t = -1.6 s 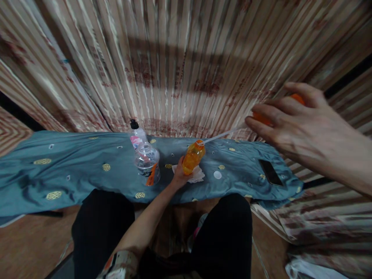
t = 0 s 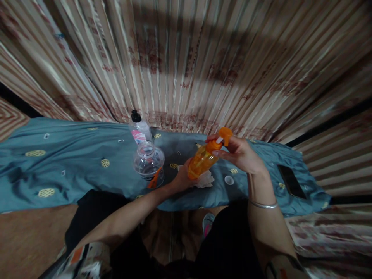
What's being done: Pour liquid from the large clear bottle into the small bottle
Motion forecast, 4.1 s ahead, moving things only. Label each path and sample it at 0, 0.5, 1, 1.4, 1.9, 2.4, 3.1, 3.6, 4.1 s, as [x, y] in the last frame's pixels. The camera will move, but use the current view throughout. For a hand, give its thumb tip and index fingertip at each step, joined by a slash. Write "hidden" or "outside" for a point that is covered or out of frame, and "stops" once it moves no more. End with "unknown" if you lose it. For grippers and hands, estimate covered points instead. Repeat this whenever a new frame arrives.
right hand: [209, 155]/[207, 145] [204, 150]/[207, 145] [213, 152]/[206, 139] [207, 154]/[208, 135] [207, 155]/[208, 136] [208, 156]/[205, 141] [209, 156]/[206, 138] stops

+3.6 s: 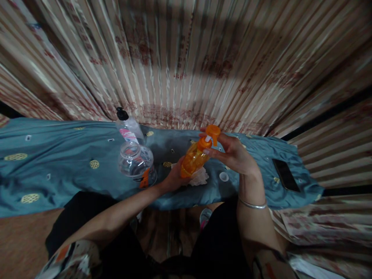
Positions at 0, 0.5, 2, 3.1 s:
white tissue: [199, 177] [199, 177] [199, 177] [217, 169]
left hand: [197, 177]/[193, 157] [196, 178]/[193, 158] [196, 178]/[192, 153] [190, 185]/[188, 159]
right hand: [198, 151]/[196, 137] [197, 149]/[198, 135] [208, 156]/[212, 142] [221, 165]/[212, 160]

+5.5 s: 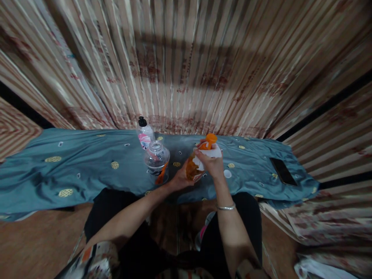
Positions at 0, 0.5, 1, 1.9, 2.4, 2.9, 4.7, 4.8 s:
orange soap bottle: hidden [197, 161] [199, 162] [202, 162] [202, 160] [201, 160] [233, 155] [237, 147]
orange pump head with tube: hidden [207, 142] [210, 140] [213, 140] [213, 141] [213, 137] [253, 131] [254, 125]
white tissue: [209, 153] [206, 171] [207, 168] [209, 164] [205, 173] [206, 174] [197, 170] [197, 170]
right hand: [193, 149]/[198, 144] [201, 165]/[199, 156] unknown

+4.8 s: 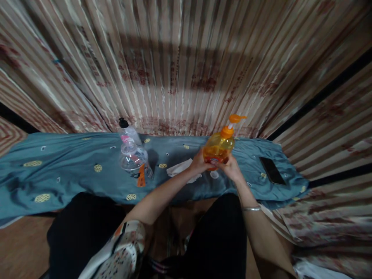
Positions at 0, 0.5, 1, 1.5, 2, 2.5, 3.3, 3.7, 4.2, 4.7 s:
small clear bottle with pink label: [130, 139] [130, 139] [130, 139] [130, 139] [130, 139] [149, 149] [184, 169] [179, 170] [177, 171] [180, 171]
black bottle cap: [123, 122] [123, 122] [123, 122] [123, 122] [123, 122] [145, 132] [189, 153] [182, 155] [176, 158] [171, 157]

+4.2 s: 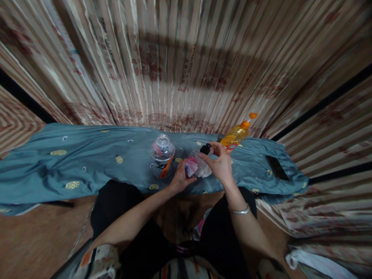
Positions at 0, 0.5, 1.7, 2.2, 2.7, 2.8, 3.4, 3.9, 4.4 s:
black bottle cap: [205, 150] [203, 149] [200, 147] stops
right hand: [196, 153]/[205, 145] [197, 153]/[201, 144] [197, 153]/[198, 145] [197, 150]/[199, 143] [194, 152]/[199, 143] [193, 151]/[200, 145] [196, 149]/[197, 143] stops

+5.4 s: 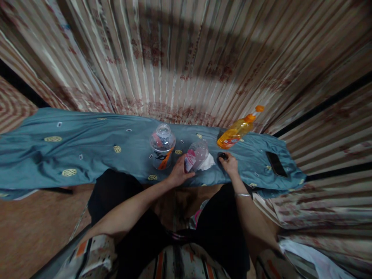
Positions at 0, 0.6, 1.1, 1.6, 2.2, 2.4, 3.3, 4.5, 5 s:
small clear bottle with pink label: [195, 156] [202, 161] [212, 144] [207, 149] [206, 148] [205, 149] [202, 148] [198, 148] [198, 148]
large clear bottle with orange label: [162, 147] [162, 147] [162, 147] [167, 146] [171, 146] [168, 145] [173, 152] [168, 152] [167, 151]
left hand: [195, 175]/[189, 154] [198, 180]/[192, 155] [179, 181]/[172, 166] unknown
right hand: [219, 157]/[218, 153] [192, 175]/[198, 164] [203, 154]/[209, 152] [198, 160]/[205, 157] [197, 160]/[204, 157] [197, 159]/[203, 156] [195, 159]/[200, 152] stops

